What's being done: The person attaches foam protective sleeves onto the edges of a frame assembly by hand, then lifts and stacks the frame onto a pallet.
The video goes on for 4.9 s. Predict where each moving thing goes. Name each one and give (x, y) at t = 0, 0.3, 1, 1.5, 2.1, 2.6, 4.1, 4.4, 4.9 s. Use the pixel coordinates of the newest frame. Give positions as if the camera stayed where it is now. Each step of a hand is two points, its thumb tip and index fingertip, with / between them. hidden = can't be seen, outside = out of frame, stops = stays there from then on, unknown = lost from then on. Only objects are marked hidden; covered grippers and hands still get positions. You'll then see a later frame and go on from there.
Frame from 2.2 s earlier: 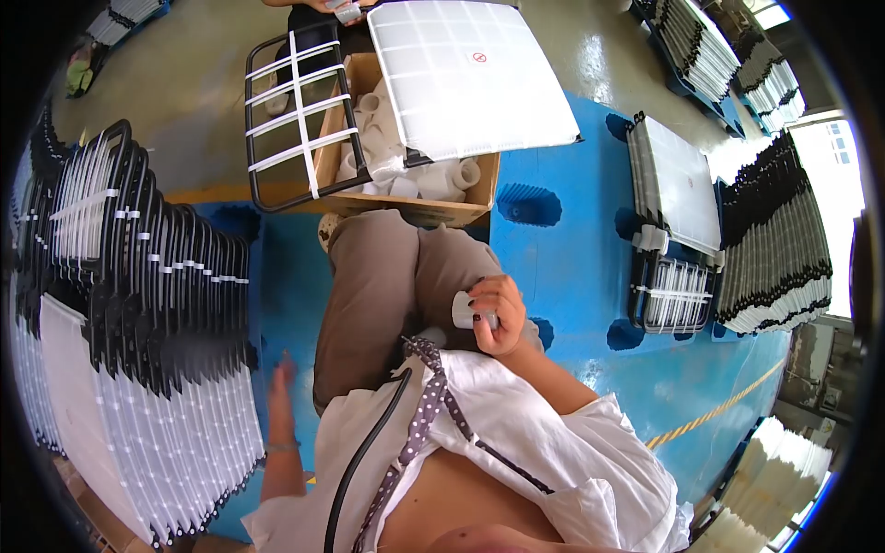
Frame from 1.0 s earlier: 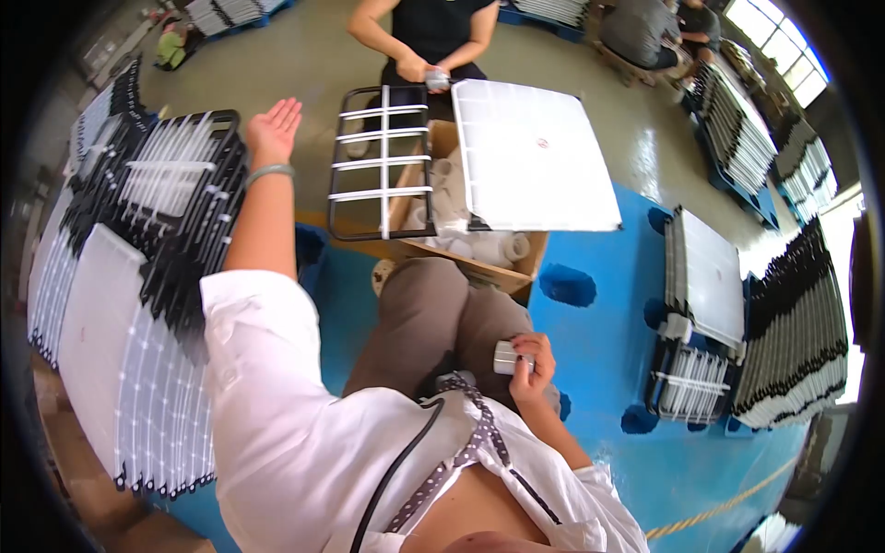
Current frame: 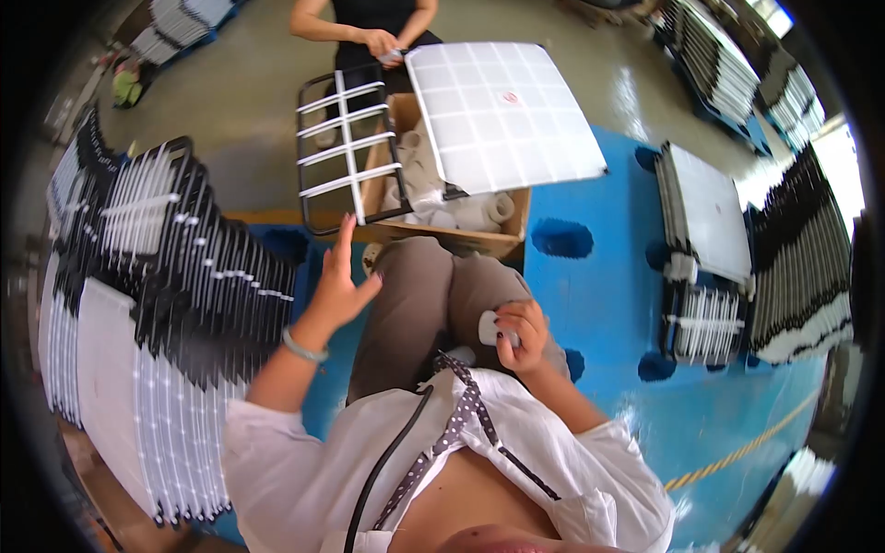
roll of clear wrapping film: (494, 329) (510, 322) (524, 328) (497, 328) (486, 328) (485, 329) (489, 327) (568, 298) (577, 329)
left hand: (376, 278)/(350, 221) (428, 312)/(425, 274) (434, 301)/(426, 264) (437, 310)/(427, 263) (432, 312)/(418, 265) (433, 310)/(418, 264) (432, 310)/(416, 264) (436, 307)/(422, 263) (444, 296)/(431, 253)
right hand: (502, 332)/(502, 323) (516, 320)/(513, 313) (517, 326)/(517, 321) (490, 343)/(489, 333) (481, 340)/(482, 333) (484, 334)/(487, 328) (493, 341)/(493, 313) (573, 289)/(574, 290) (570, 329)/(585, 332)

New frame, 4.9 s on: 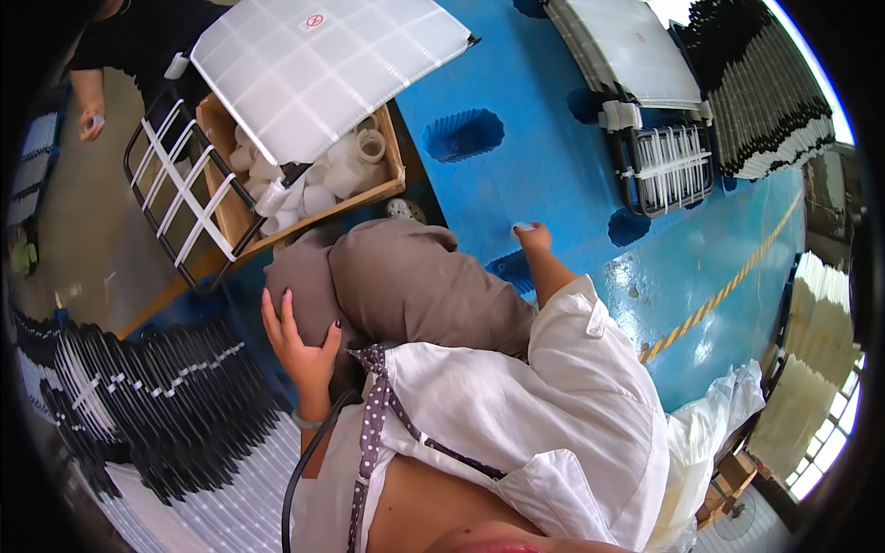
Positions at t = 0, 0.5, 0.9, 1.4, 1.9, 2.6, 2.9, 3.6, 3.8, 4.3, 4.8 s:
black tube frame with white panel and straps: (272, 111) (272, 111) (260, 113) (267, 50) (384, 10) (612, 16) (685, 22) (643, 104) (643, 105) (669, 106) (678, 112)
left hand: (332, 323)/(290, 292) (332, 321)/(292, 287) (326, 339)/(274, 308) (296, 369)/(261, 340) (194, 287)/(232, 246) (386, 102)/(393, 90) (547, 51)/(545, 38) (588, 110)/(584, 108) (588, 117)/(585, 117) (637, 157)/(627, 148) (656, 183)/(670, 181)
right hand: (515, 229)/(534, 223) (407, 151)/(403, 142) (208, 273)/(233, 272) (202, 185)/(206, 186) outside/(729, 4) (821, 176)/(814, 160) (812, 191)/(804, 166) (715, 246)/(707, 226) (676, 225)/(662, 209) (665, 180)/(669, 166) (735, 196)/(735, 179)

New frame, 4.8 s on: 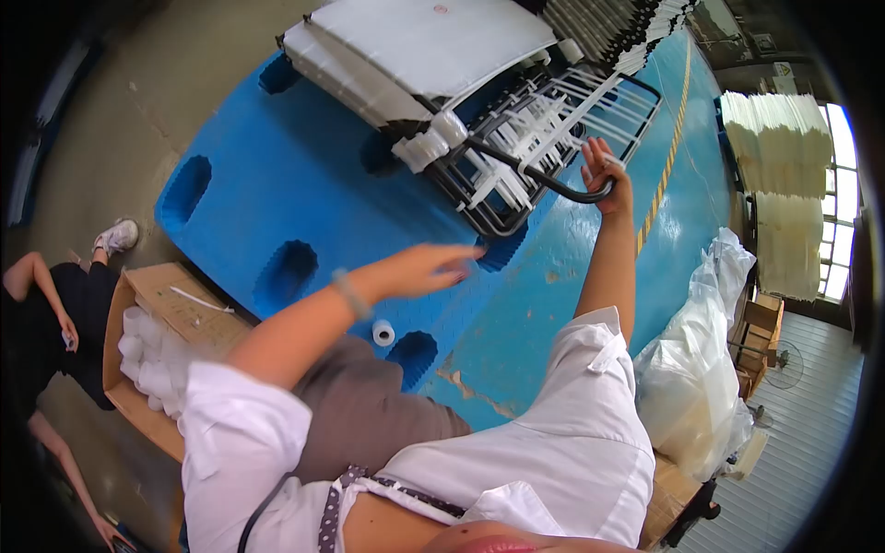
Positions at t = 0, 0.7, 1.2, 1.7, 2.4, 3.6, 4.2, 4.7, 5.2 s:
roll of clear wrapping film: (383, 332) (383, 332) (383, 332) (383, 332) (381, 330) (371, 367) (245, 430) (238, 439) (240, 431)
black tube frame with white panel and straps: (487, 90) (480, 93) (484, 100) (464, 92) stops
left hand: (454, 277)/(479, 252) (302, 344)/(306, 330) (314, 352)/(317, 339) (243, 384)/(239, 372) (218, 532)/(212, 524) (181, 417)/(175, 406) (177, 440)/(176, 430) (194, 441)/(193, 425) (193, 454)/(174, 432)
right hand: (604, 170)/(597, 140) (574, 198)/(596, 188) (579, 199)/(600, 185) (471, 235)/(483, 212) (377, 359)/(368, 341) (361, 376)/(364, 361) (221, 437)/(217, 422) (209, 432)/(215, 429) (219, 432)/(222, 426)

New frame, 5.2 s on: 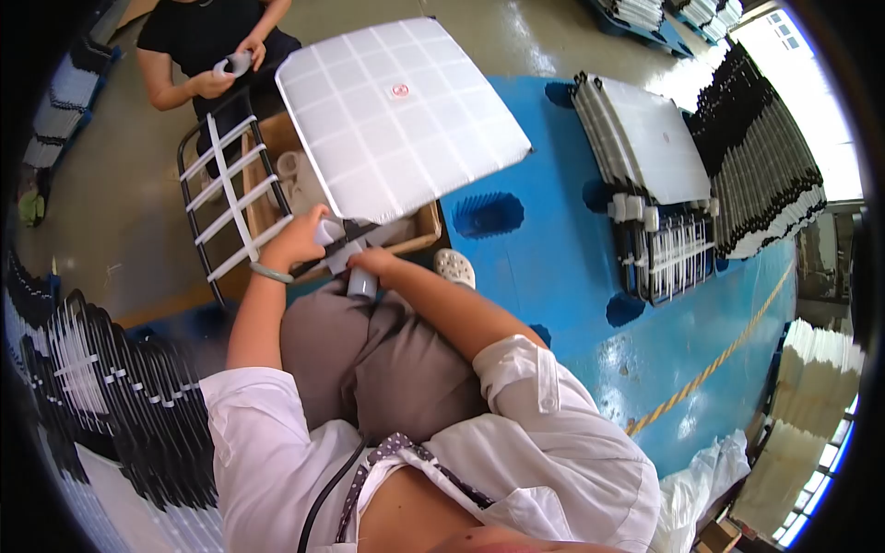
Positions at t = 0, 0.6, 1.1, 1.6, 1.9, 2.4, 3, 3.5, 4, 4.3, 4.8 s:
roll of clear wrapping film: (362, 282) (375, 290) (377, 299) (380, 301) (373, 285) (359, 258) (359, 249) (392, 240) (381, 225) (375, 216) (367, 221)
white foam sleeve: (328, 232) (338, 254) (344, 262) (348, 261) (345, 248) (328, 247) (327, 236) (336, 241) stops
left hand: (319, 248)/(326, 213) (331, 251)/(339, 230) (340, 252)/(342, 228) (343, 248)/(341, 227) (342, 248)/(345, 229) (327, 228)/(340, 229) (325, 239)/(329, 243) (327, 233)/(326, 232) (332, 231)/(338, 221) (348, 239)/(341, 224) (341, 234)/(339, 225)
right hand: (346, 264)/(347, 264) (346, 270)/(351, 276) (344, 285)/(351, 280) (350, 289)/(353, 294) (340, 266)/(341, 277) (332, 229)/(325, 248) (332, 210)/(333, 239) (395, 202)/(382, 218) (400, 220)/(392, 197) (394, 204)/(379, 207) (369, 221)/(368, 205)

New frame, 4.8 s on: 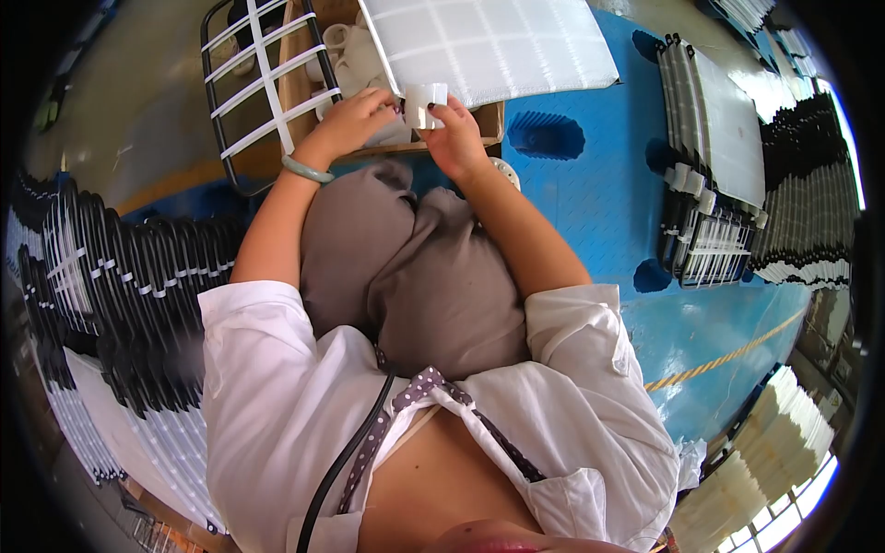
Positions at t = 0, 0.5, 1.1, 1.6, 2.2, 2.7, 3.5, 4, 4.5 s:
roll of clear wrapping film: (426, 105) (433, 111) (416, 148) (419, 142) (422, 141) (407, 147) (409, 148) (405, 146) (400, 147)
left hand: (393, 112)/(391, 104) (386, 111)/(390, 108) (412, 144)/(419, 100) (394, 146)/(410, 117) (402, 141)/(408, 110) (394, 130)/(397, 123) (390, 135)/(383, 128) (385, 113)/(393, 105) (372, 96)/(368, 98)
right hand: (431, 104)/(431, 87) (425, 116)/(445, 91) (426, 120)/(401, 143) (415, 132)/(398, 143) (425, 123)/(398, 150) (421, 124)/(392, 156) (422, 125)/(395, 147) (420, 133)/(395, 150) (412, 131)/(390, 140)

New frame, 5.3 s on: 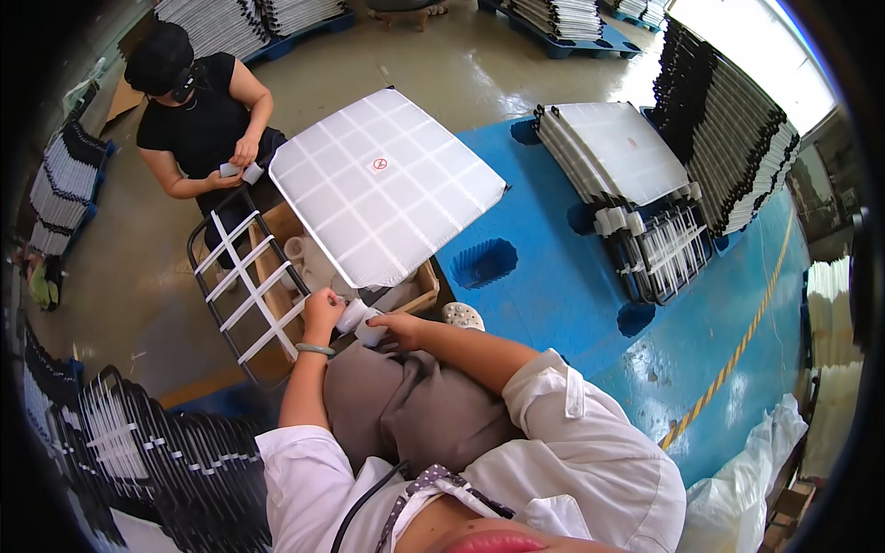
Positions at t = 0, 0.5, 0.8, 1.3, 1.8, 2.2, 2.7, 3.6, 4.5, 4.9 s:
left hand: (341, 303)/(333, 299) (341, 303)/(336, 298) (341, 305)/(341, 304) (343, 305)/(346, 302) (350, 319)/(349, 302) (351, 342)/(350, 302) (340, 326)/(349, 300) (336, 319)/(344, 287) (355, 311)/(343, 291) (353, 314)/(342, 292)
right hand: (366, 322)/(367, 327) (366, 322)/(367, 327) (366, 323)/(367, 329) (368, 319)/(367, 327) (367, 319)/(363, 325) (368, 321)/(363, 325) (369, 323)/(369, 314) (365, 313)/(366, 304) (352, 310)/(348, 292) (351, 308)/(347, 292)

